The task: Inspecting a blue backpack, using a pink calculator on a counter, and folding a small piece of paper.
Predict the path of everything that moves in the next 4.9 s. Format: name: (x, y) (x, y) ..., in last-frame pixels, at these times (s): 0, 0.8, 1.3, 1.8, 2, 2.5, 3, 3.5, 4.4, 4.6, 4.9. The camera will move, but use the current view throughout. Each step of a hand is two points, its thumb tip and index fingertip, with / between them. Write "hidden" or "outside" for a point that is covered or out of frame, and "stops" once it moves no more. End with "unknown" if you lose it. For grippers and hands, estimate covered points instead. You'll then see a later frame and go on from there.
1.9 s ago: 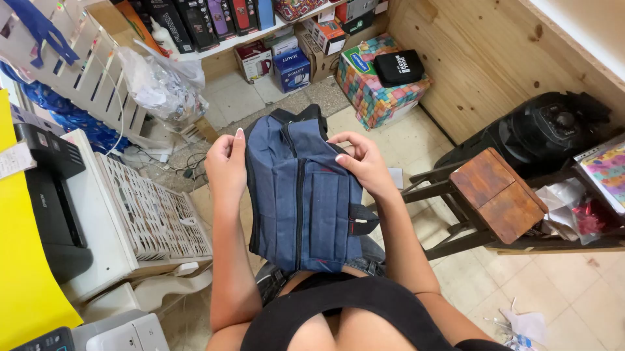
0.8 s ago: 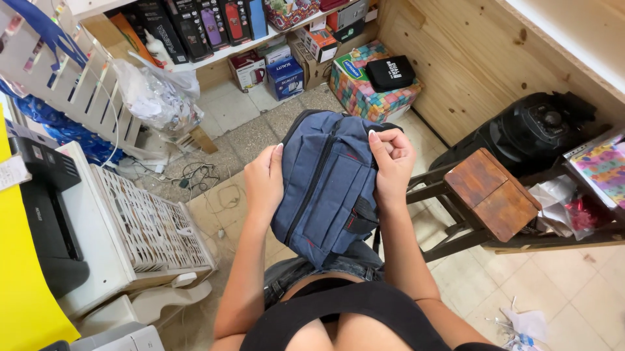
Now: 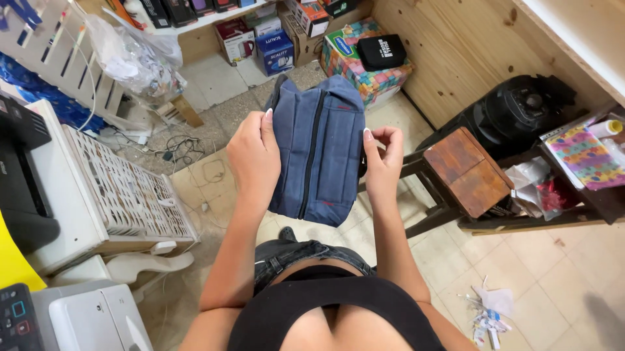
blue backpack: (315, 151) (407, 224) (453, 211) (489, 158) (483, 119) (489, 143) (474, 151) (493, 166) stops
left hand: (267, 113)/(270, 126) (423, 217)/(401, 225) (464, 172)/(451, 158) (523, 111)/(495, 116) (554, 113)/(533, 110) (559, 164)/(550, 162) (498, 155)/(501, 147) (534, 24)/(556, 7) outside outside outside
right hand: (370, 132)/(376, 130) (468, 239)/(476, 243) (500, 207)/(493, 209) (561, 161)/(555, 163) (559, 161)/(574, 166) (551, 161)/(535, 172) (524, 161)/(548, 161) (535, 41)/(557, 38) outside outside outside

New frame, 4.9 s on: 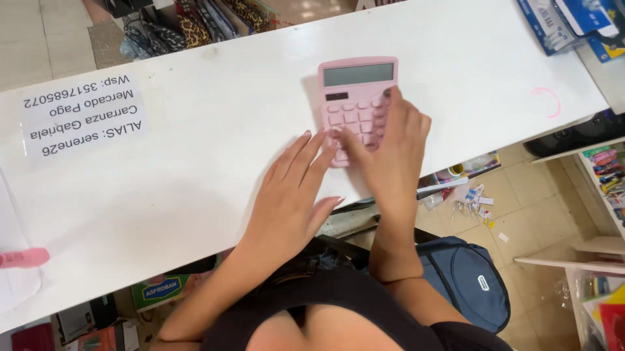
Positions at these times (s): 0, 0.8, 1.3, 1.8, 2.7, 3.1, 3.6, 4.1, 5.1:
left hand: (338, 198)/(333, 147) (231, 188)/(218, 160) (228, 189)/(220, 159) (228, 187)/(216, 154) (223, 184)/(217, 160) (221, 186)/(219, 168) (227, 187)/(209, 151) (227, 189)/(209, 149) (235, 189)/(217, 151)
right hand: (338, 129)/(394, 85) (238, 171)/(238, 154) (224, 200)/(221, 148) (227, 186)/(246, 111) (230, 185)/(246, 151) (259, 154)/(257, 140) (250, 152)/(282, 94) (241, 183)/(239, 166) (234, 177)/(254, 109)

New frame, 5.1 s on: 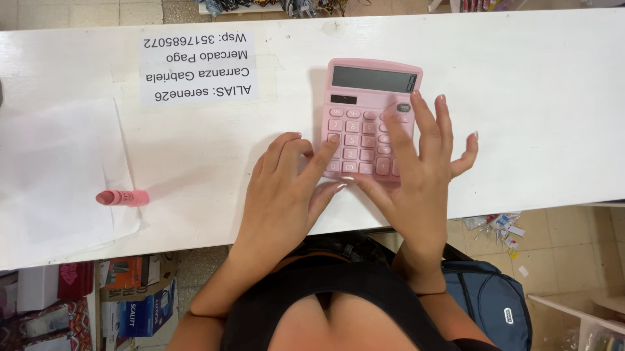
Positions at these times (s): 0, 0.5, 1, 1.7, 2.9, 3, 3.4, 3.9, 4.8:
left hand: (337, 182)/(332, 141) (331, 180)/(332, 140) (331, 181)/(337, 152) (336, 183)/(336, 153) (332, 185)/(336, 155) (333, 185)/(337, 155) (335, 185)/(333, 148) (338, 187)/(337, 169) (334, 185)/(335, 144)
right hand: (343, 171)/(386, 107) (337, 191)/(350, 158) (355, 182)/(353, 164) (369, 160)/(404, 109) (343, 196)/(352, 164) (342, 195)/(353, 164) (343, 197)/(353, 162) (340, 195)/(351, 156) (424, 153)/(404, 136)

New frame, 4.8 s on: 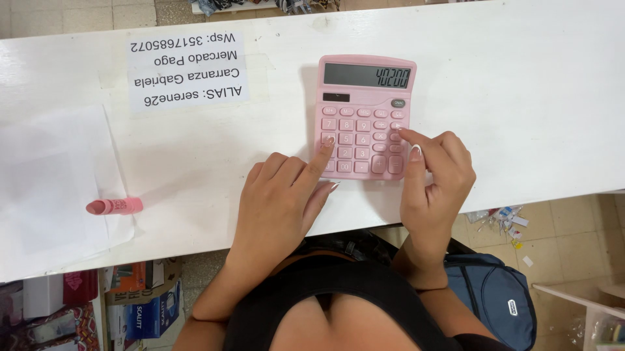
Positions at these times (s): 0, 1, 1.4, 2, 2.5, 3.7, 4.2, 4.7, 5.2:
right hand: (420, 150)/(399, 132) (414, 155)/(393, 128) (394, 152)/(379, 130) (356, 170)/(346, 156) (421, 161)/(405, 169) (429, 181)/(404, 163) (429, 174)/(404, 164) (413, 183)/(392, 164) (389, 176)/(380, 158)

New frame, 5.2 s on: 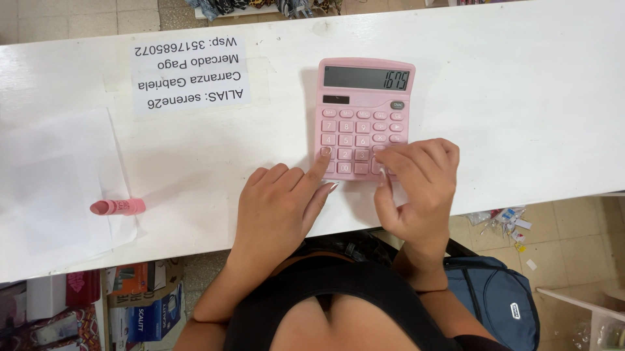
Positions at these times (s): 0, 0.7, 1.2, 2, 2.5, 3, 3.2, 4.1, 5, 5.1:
left hand: (330, 186)/(327, 153) (329, 186)/(328, 160) (329, 186)/(327, 151) (322, 179)/(317, 148) (328, 181)/(327, 154) (330, 186)/(332, 158) (336, 198)/(344, 178) outside outside outside
right hand: (386, 177)/(378, 159) (357, 177)/(351, 153) (402, 177)/(396, 192) (391, 165)/(412, 205) (409, 157)/(410, 142) (349, 181)/(370, 146) (342, 214)/(362, 179) outside outside outside

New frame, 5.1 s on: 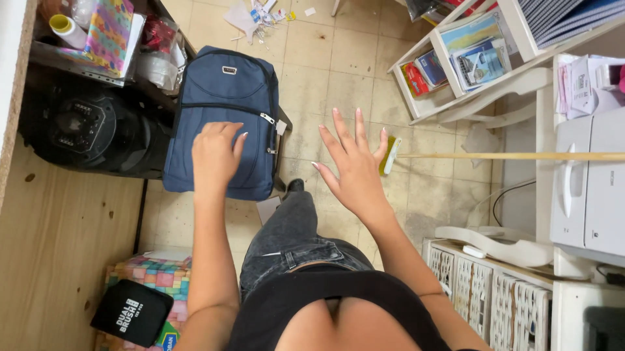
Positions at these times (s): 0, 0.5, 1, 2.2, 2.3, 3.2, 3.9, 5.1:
blue backpack: (225, 121) (225, 121) (225, 121) (228, 109) (228, 109) (237, 113) (242, 110) (246, 111)
left hand: (245, 135)/(241, 127) (275, 108)/(253, 86) (274, 103)/(272, 104) (260, 95)/(253, 92) (264, 101)/(258, 102) (271, 94)/(282, 94) (282, 98)/(287, 97) (240, 59)/(228, 71)
right hand: (315, 163)/(319, 129) (266, 90)/(250, 61) (263, 86)/(249, 90) (263, 96)/(269, 96) (268, 97)/(271, 98) (270, 93)/(272, 91) (193, 63)/(192, 63) (223, 62)/(226, 65)

